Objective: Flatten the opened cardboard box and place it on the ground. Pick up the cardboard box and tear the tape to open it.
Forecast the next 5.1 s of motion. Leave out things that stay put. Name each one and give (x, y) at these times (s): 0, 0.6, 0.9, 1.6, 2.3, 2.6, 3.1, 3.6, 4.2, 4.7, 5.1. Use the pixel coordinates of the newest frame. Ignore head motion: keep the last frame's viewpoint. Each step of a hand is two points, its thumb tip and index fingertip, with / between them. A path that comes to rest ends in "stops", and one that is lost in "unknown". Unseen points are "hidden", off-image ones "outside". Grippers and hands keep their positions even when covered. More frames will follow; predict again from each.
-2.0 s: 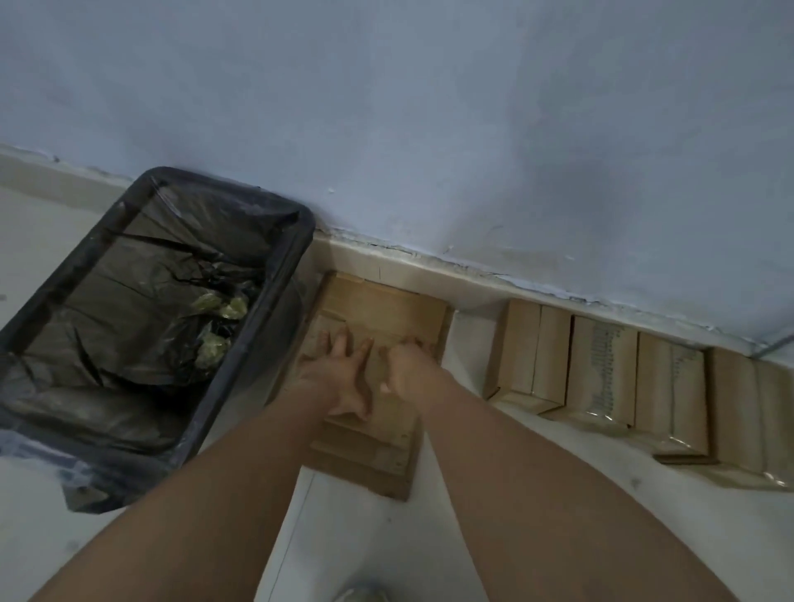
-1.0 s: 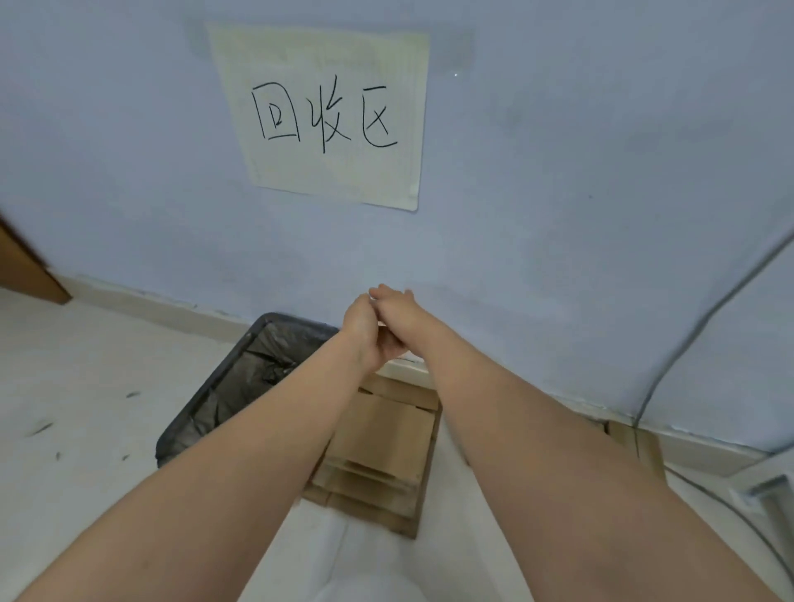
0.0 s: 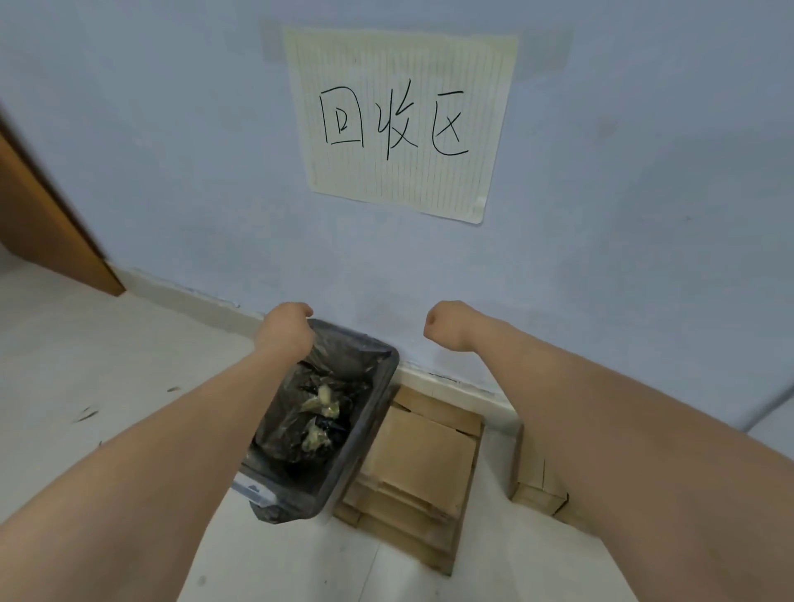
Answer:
small cardboard box: (714, 527) (714, 527) (714, 527) (714, 527) (723, 527) (756, 554) (775, 464) (648, 382) (720, 334) (774, 334) (772, 340)
left hand: (295, 326)/(306, 308) (441, 322)/(427, 303) (595, 348)/(567, 322) (715, 502)/(690, 471) (727, 535)/(728, 539) (761, 509)/(737, 518) (777, 416)/(768, 418) (664, 341)/(556, 324) (777, 394)/(663, 251) outside/(775, 270) outside/(773, 270)
right hand: (435, 326)/(433, 334) (560, 342)/(550, 328) (739, 386)/(717, 362) outside (724, 549)/(724, 550) (749, 535)/(770, 538) (793, 487)/outside (696, 471)/(738, 354) outside outside outside

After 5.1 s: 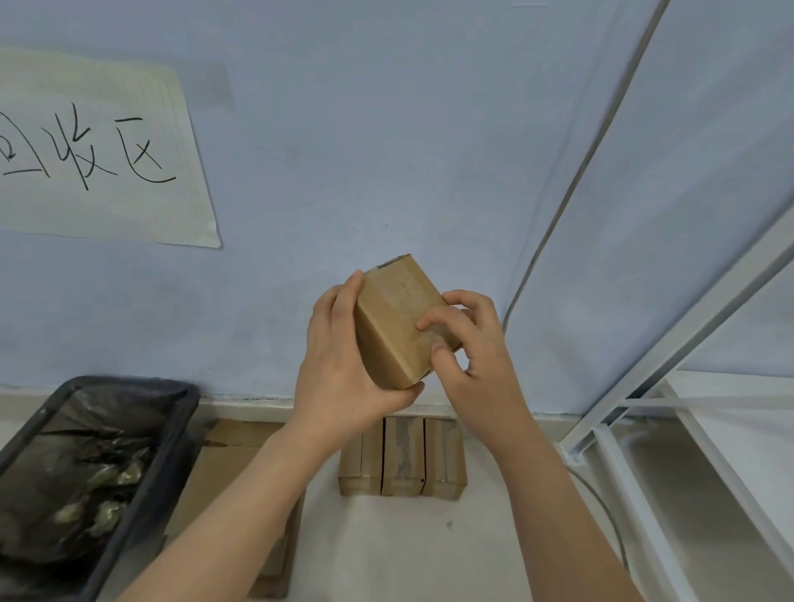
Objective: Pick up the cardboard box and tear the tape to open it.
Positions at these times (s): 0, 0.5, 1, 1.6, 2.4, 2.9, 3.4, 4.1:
small cardboard box: (402, 321) (395, 333) (397, 338) (392, 364) (399, 376) (370, 329) (381, 330) (394, 393)
clear packing tape: hidden hidden hidden (432, 326) (447, 334) (490, 351) hidden hidden
left hand: (427, 387)/(374, 272) (436, 391)/(372, 277) (425, 389)/(359, 278) (420, 354)/(336, 296) (418, 345)/(333, 312) (375, 311)/(294, 285) (411, 343)/(321, 278) (398, 440)/(378, 351)
right hand: (435, 344)/(410, 331) (436, 339)/(418, 339) (425, 342)/(410, 344) (453, 317)/(446, 317) (462, 324)/(462, 319) (523, 332)/(529, 340) (374, 394)/(427, 296) (407, 417)/(393, 338)

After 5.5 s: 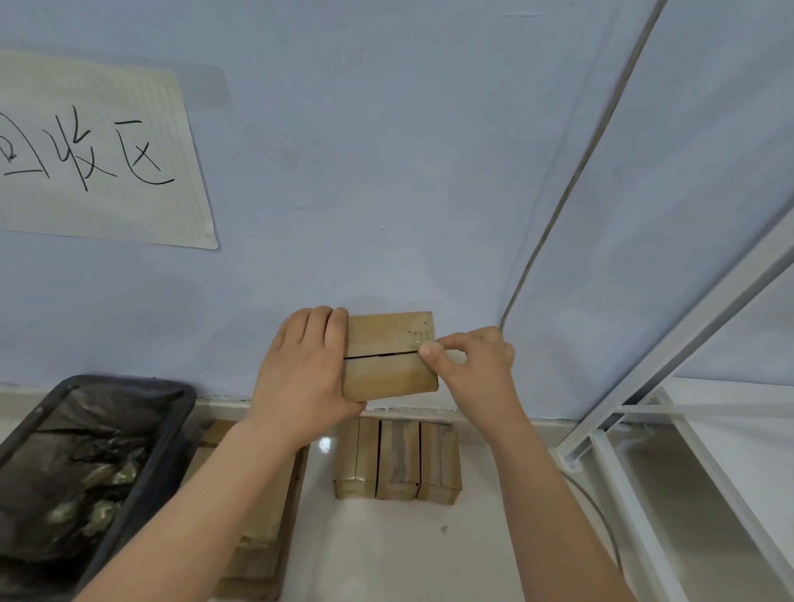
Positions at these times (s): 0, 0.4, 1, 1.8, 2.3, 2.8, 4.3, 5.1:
small cardboard box: (378, 356) (388, 357) (389, 376) (398, 340) (381, 357) (382, 366) (393, 354) (387, 378)
clear packing tape: hidden hidden hidden hidden (394, 351) (392, 358) (470, 365) (438, 372)
left hand: (358, 414)/(338, 326) (366, 417)/(347, 328) (420, 413)/(395, 306) (397, 389)/(363, 286) (372, 412)/(350, 323) (376, 406)/(362, 325) (384, 402)/(364, 310) (384, 418)/(381, 298)
right hand: (421, 340)/(428, 344) (446, 354)/(432, 337) (412, 345)/(413, 341) (459, 313)/(444, 333) (400, 347)/(395, 343) (398, 348)/(382, 320) (489, 350)/(493, 338) (395, 426)/(411, 340)

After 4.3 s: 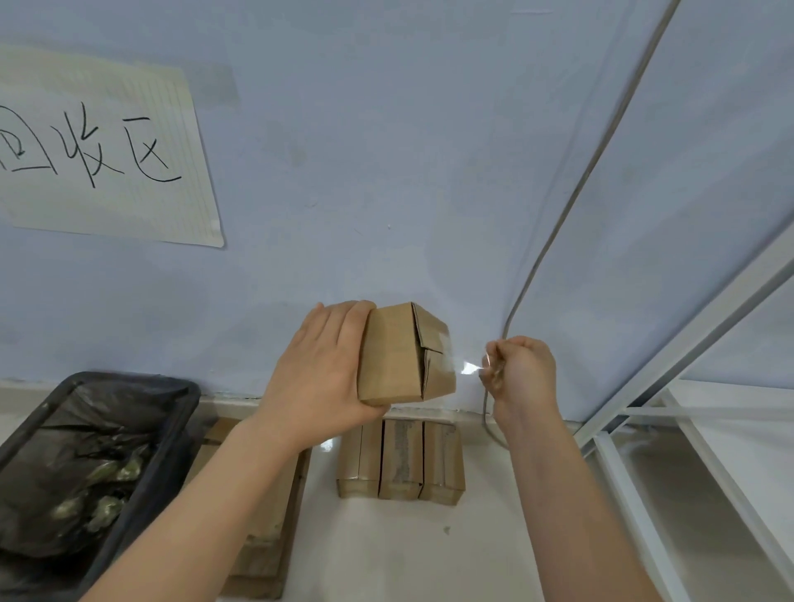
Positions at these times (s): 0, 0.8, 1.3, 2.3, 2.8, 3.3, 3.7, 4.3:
small cardboard box: (399, 354) (394, 378) (394, 383) (398, 372) (396, 378) (404, 358) (410, 343) (404, 339)
clear packing tape: (476, 366) (445, 372) (425, 376) (426, 366) (427, 361) (473, 355) (458, 338) hidden
left hand: (391, 403)/(371, 310) (390, 418)/(388, 297) (366, 419)/(371, 338) (347, 416)/(361, 335) (416, 426)/(393, 333) (392, 411)/(398, 312) (380, 390)/(375, 296) (371, 384)/(363, 295)
right hand: (495, 351)/(500, 339) (401, 426)/(417, 340) (422, 370)/(426, 334) (410, 348)/(443, 306) (386, 361)/(402, 324) (474, 332)/(470, 312) (480, 323)/(466, 308) (515, 288)/(499, 311)

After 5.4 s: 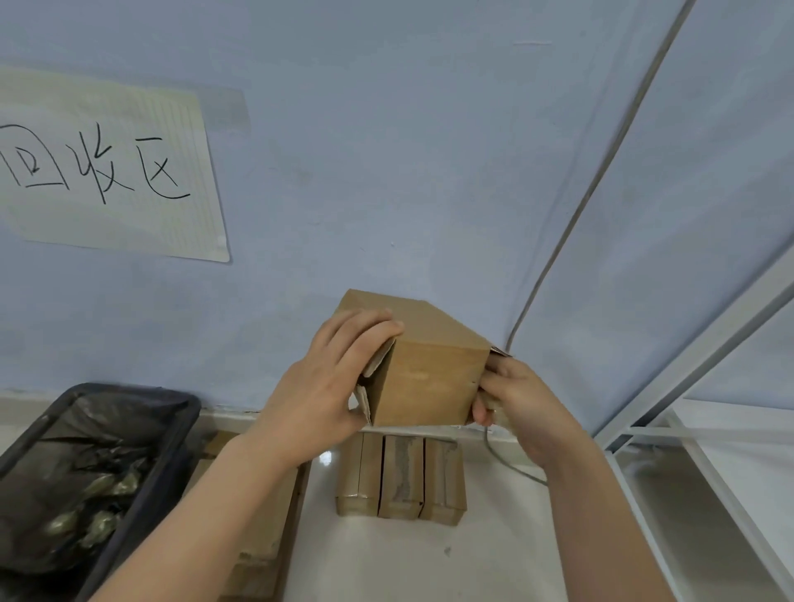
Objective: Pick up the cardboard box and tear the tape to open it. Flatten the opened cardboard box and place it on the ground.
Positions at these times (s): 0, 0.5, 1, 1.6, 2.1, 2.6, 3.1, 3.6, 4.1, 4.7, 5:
small cardboard box: (419, 361) (424, 341) (409, 294) (370, 335) (385, 377) (408, 337) (390, 381) (312, 376) (255, 522) (244, 502) (248, 498)
clear packing tape: hidden (508, 400) (498, 386) hidden hidden hidden hidden hidden hidden hidden hidden
left hand: (367, 408)/(402, 320) (384, 370)/(352, 306) (370, 339)/(353, 308) (261, 295)/(309, 293) (331, 348)/(345, 324) (355, 342)/(347, 331) (360, 336)/(323, 302) (285, 339)/(267, 309) (237, 518)/(219, 494) (233, 502)/(233, 475) (246, 526)/(239, 482)
right hand: (468, 373)/(445, 366) (482, 353)/(483, 349) (484, 346)/(499, 348) (484, 391)/(467, 394) (500, 373)/(468, 367) (467, 352)/(479, 352) (476, 348)/(476, 338) (389, 365)/(381, 335) (297, 488)/(294, 472) (278, 496)/(269, 467) (260, 520)/(254, 499)

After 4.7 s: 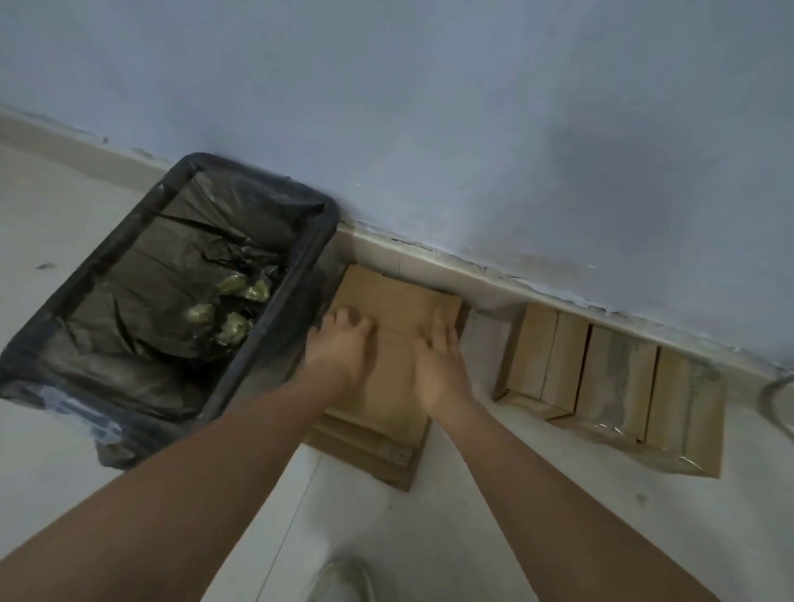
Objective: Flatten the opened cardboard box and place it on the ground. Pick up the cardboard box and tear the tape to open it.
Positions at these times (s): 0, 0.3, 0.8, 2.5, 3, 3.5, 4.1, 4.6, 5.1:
small cardboard box: (385, 354) (388, 348) (388, 335) (351, 364) stops
clear packing tape: hidden hidden hidden hidden (254, 208) (172, 212) (182, 236) hidden hidden
left hand: (371, 349)/(372, 316) (384, 380)/(377, 325) (377, 361)/(378, 314) (451, 123)/(525, 107) (292, 143)/(221, 142) (144, 185)/(154, 176) (159, 232)/(151, 223) (167, 216)/(156, 201) (434, 193)/(409, 148)
right hand: (426, 360)/(418, 320) (401, 380)/(393, 351) (385, 368)/(391, 347) (448, 101)/(471, 46) (431, 173)/(435, 196) (449, 191)/(439, 210) (434, 197)/(423, 214) (442, 198)/(431, 222) (573, 204)/(534, 189)

